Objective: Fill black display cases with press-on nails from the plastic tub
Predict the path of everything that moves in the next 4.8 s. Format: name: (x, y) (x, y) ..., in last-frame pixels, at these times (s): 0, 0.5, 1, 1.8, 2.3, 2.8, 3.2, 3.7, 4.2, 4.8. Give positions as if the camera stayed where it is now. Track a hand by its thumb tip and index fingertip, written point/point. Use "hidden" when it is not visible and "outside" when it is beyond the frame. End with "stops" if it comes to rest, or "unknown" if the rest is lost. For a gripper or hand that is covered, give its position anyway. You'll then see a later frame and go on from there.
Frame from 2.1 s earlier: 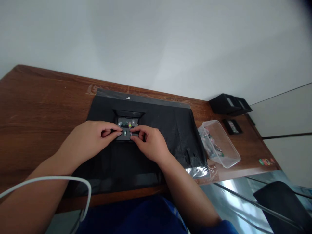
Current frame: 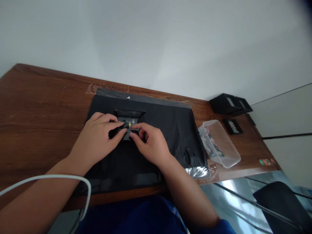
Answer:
left hand: (124, 128)/(124, 125) (125, 129)/(126, 128) (117, 123)/(121, 119) (115, 124)/(119, 120) (117, 126)/(118, 123) (118, 128)/(117, 122) (118, 132)/(120, 120) (120, 133)/(122, 125) (122, 131)/(119, 117) (121, 131)/(118, 118)
right hand: (131, 135)/(130, 130) (132, 133)/(130, 128) (132, 133)/(131, 128) (129, 128)/(130, 120) (118, 136)/(125, 123) (115, 137)/(124, 122) (116, 135)/(122, 125) (117, 135)/(124, 126) (130, 128)/(129, 126) (125, 132)/(128, 126)

